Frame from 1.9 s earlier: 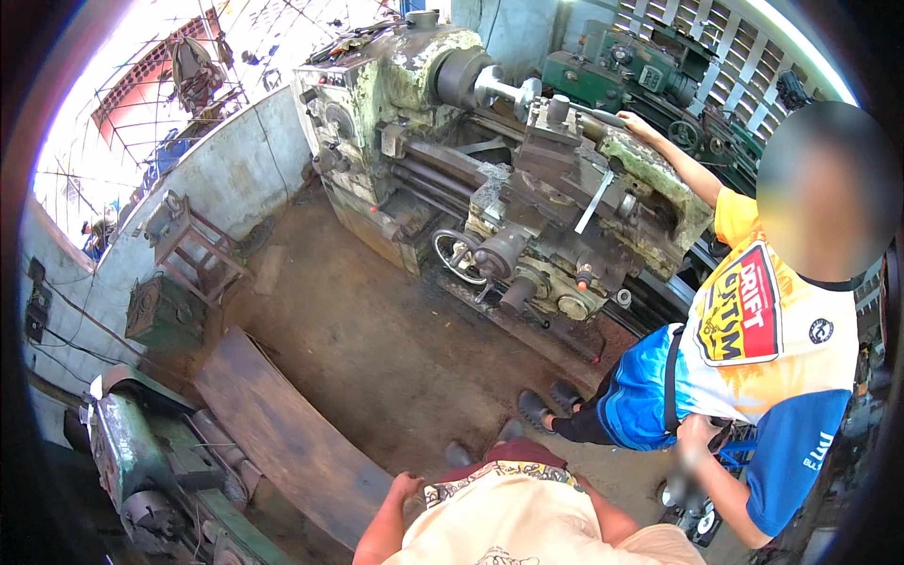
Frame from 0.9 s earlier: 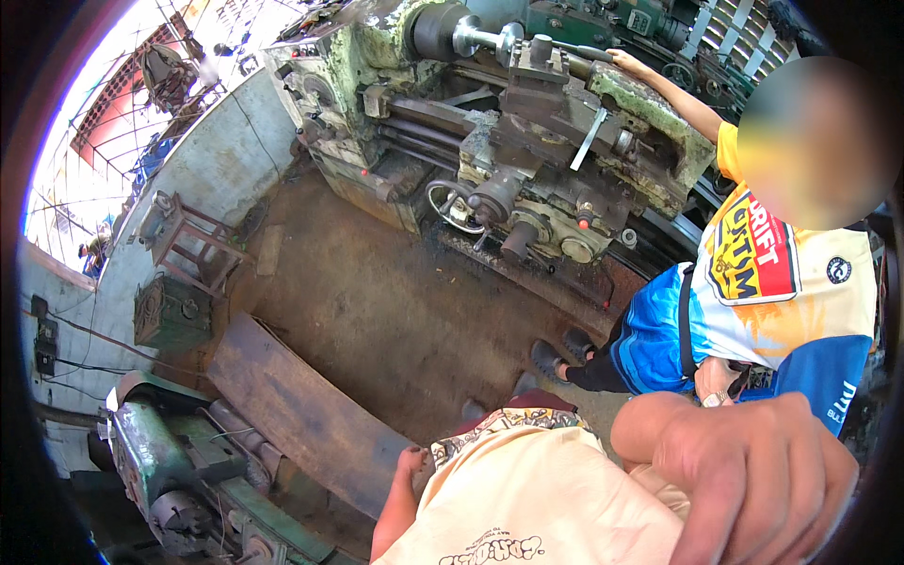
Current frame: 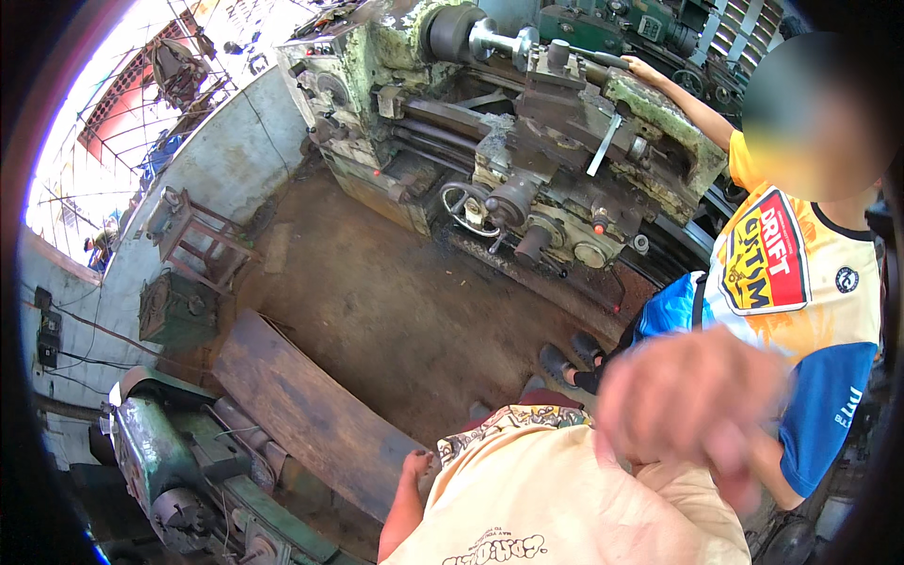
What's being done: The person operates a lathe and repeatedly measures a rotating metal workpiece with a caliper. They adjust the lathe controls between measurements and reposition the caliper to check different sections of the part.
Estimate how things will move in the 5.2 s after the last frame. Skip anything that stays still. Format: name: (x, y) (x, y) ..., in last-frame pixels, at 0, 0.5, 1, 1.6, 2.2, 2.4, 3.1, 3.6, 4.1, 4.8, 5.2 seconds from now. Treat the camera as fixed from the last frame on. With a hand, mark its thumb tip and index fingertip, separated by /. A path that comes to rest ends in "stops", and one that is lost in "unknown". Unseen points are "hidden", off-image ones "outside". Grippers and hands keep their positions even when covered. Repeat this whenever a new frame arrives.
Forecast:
feed lever with orange-tipped grip: (599, 225) (599, 225) (599, 225) (599, 225) (599, 225) (599, 225) (595, 232) (596, 237) (599, 242) stops
lever with black ball knob: hidden hidden (563, 273) (563, 273) (563, 273) (563, 273) (563, 273) (563, 273) (563, 273) (563, 273) (559, 290)
left hand: (433, 453)/(424, 453) (432, 458)/(424, 461) (447, 442)/(437, 442) (423, 485)/(422, 489) (477, 395)/(471, 398) (493, 373)/(484, 378) (483, 384)/(483, 391) (453, 355)/(449, 361) (409, 336)/(410, 340) (421, 342)/(420, 338) (436, 243)/(431, 242)
right hand: (722, 510)/(712, 463) (585, 406)/(595, 408) (589, 409)/(593, 408) (606, 325)/(609, 322) (693, 201)/(693, 198) (665, 214)/(664, 211) (602, 263)/(592, 232) (598, 257)/(596, 239) (597, 257)/(603, 239) (556, 288)/(559, 293) (568, 298)/(555, 300)

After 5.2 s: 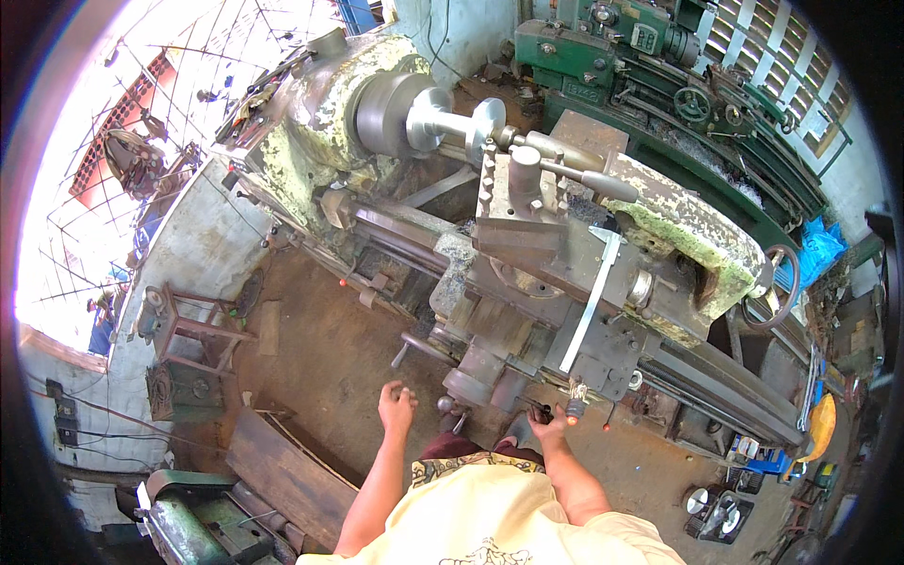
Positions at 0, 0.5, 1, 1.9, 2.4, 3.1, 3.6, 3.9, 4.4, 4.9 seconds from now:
spoked carriage handwheel: (428, 350) (443, 356) stops
left hand: (406, 389)/(401, 384) (434, 339)/(405, 340) (428, 342)/(408, 343) stops
right hand: (558, 403)/(545, 404) (586, 428)/(585, 427) (572, 381)/(577, 379) (586, 396)/(590, 392) stops

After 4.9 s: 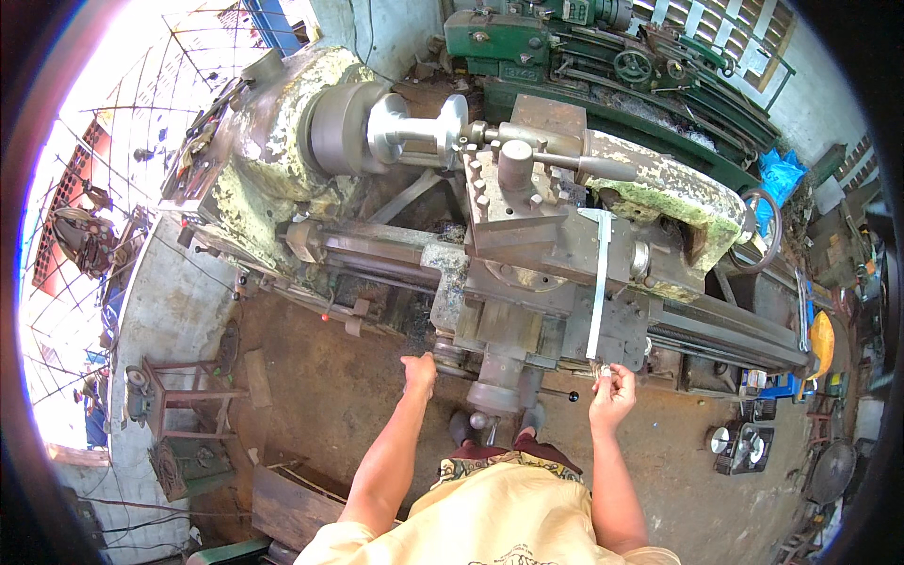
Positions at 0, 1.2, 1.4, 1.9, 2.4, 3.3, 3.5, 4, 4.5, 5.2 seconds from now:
left hand: (429, 352)/(413, 358) (428, 353)/(407, 359) (427, 352)/(406, 358) (424, 354)/(410, 365) (475, 395)/(471, 408) (439, 362)/(408, 368) (429, 364)/(421, 367) (434, 367)/(409, 366) (430, 366)/(416, 365) (429, 364)/(417, 364)
right hand: (607, 373)/(611, 366) (606, 373)/(611, 366) (606, 373)/(611, 366) (606, 374)/(610, 367) (610, 380)/(614, 373) (491, 418)/(529, 401) (487, 410)/(526, 396) (486, 409)/(523, 390) (489, 409)/(519, 388) (496, 411)/(520, 390)

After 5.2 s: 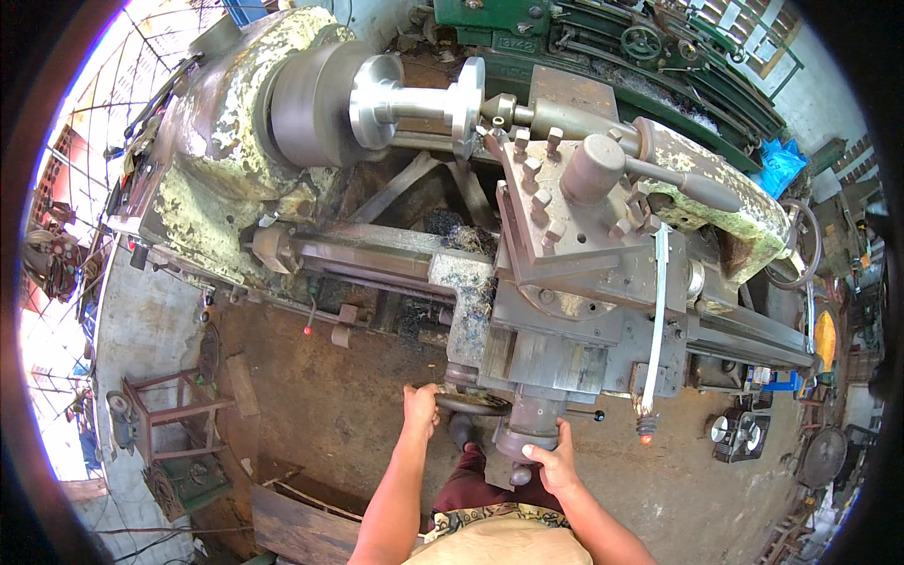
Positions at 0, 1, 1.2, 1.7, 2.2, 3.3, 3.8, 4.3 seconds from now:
feed lever with orange-tipped grip: (646, 428) (646, 428) (646, 428) (646, 428) (646, 428) (646, 428) (646, 428) (649, 403)
lever with black ball knob: (599, 415) (597, 414) (596, 415) (574, 412) (589, 407) (559, 403) (584, 411) (584, 411)
left hand: (436, 388)/(420, 385) (439, 387)/(422, 387) (437, 387)/(420, 387) (434, 382)/(412, 382) (448, 388)/(403, 376) (454, 401)/(400, 383) (452, 396)/(402, 380) (450, 391)/(405, 377)
right hand: (523, 449)/(545, 418) (597, 415)/(592, 416) (596, 408)/(588, 414) (579, 401)/(573, 404) (628, 414)/(625, 416) (557, 397)/(554, 402) (642, 404)/(639, 410) (634, 383)/(639, 389)

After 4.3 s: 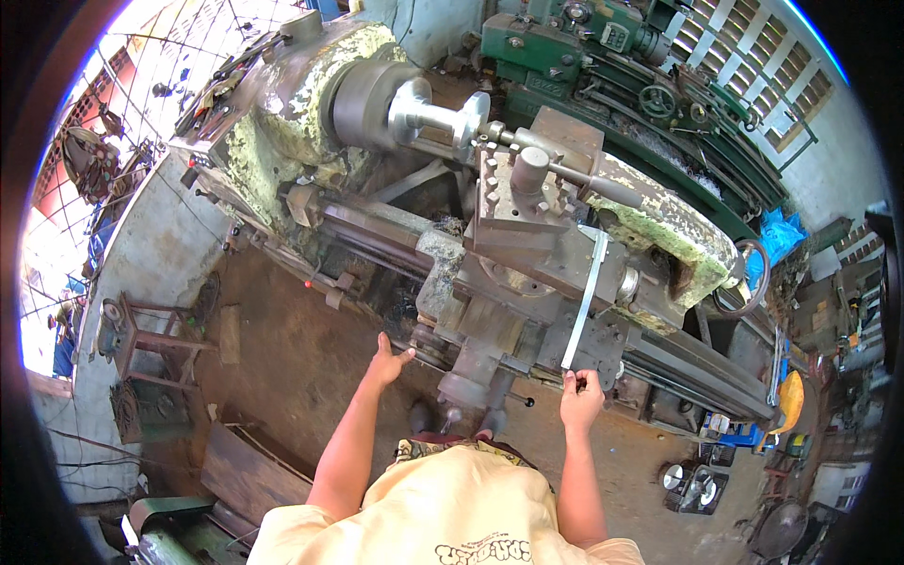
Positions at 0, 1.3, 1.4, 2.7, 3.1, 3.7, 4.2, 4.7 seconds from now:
left hand: (414, 350)/(380, 335) (399, 457)/(398, 454) (399, 442)/(392, 443) (405, 430)/(403, 438) (408, 442)/(407, 448) (405, 472)/(405, 475) (405, 520)/(404, 522) (391, 493)/(391, 495)

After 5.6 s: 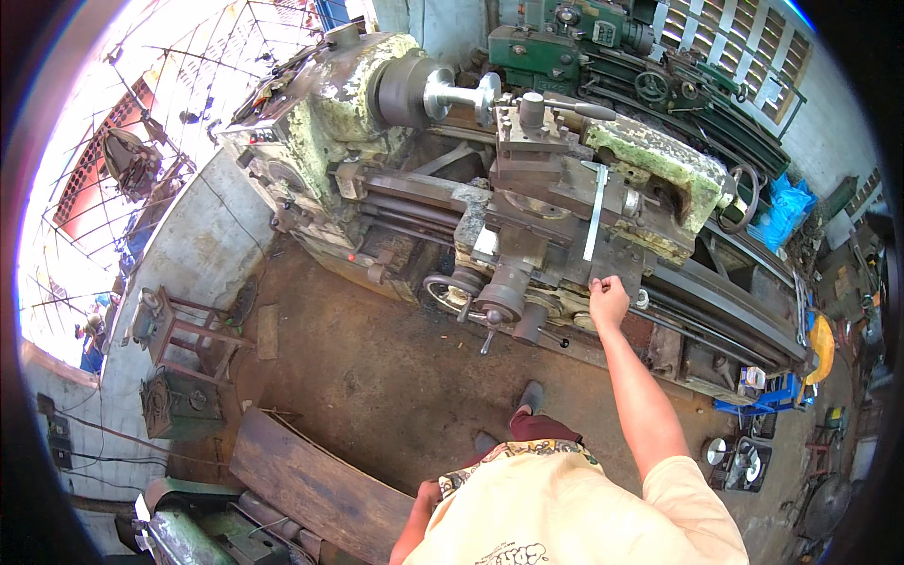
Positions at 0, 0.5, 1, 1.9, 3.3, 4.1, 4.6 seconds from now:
steel vernier caliper: (596, 212) (596, 212) (596, 212) (596, 212) (528, 51) (470, 94) (471, 93)
feed lever with orange-tipped grip: (603, 288) (601, 310) (601, 310) (601, 310) (601, 310) hidden hidden
cross-slide dial with crank: (499, 304) (499, 304) (494, 332) (511, 295) hidden hidden hidden
lever with black ball knob: (564, 342) (565, 352) (569, 373) hidden hidden hidden hidden
left hand: (447, 483)/(444, 484) (458, 344)/(455, 343) (468, 339)/(475, 346) (476, 273)/(465, 268) (547, 43)/(528, 43) (479, 86)/(470, 85) (484, 82)/(485, 83)
right hand: (598, 280)/(603, 287) (578, 336)/(572, 344) (597, 386)/(594, 388) (620, 363)/(626, 361) (553, 51)/(546, 41) (503, 76)/(497, 66) (500, 80)/(493, 70)

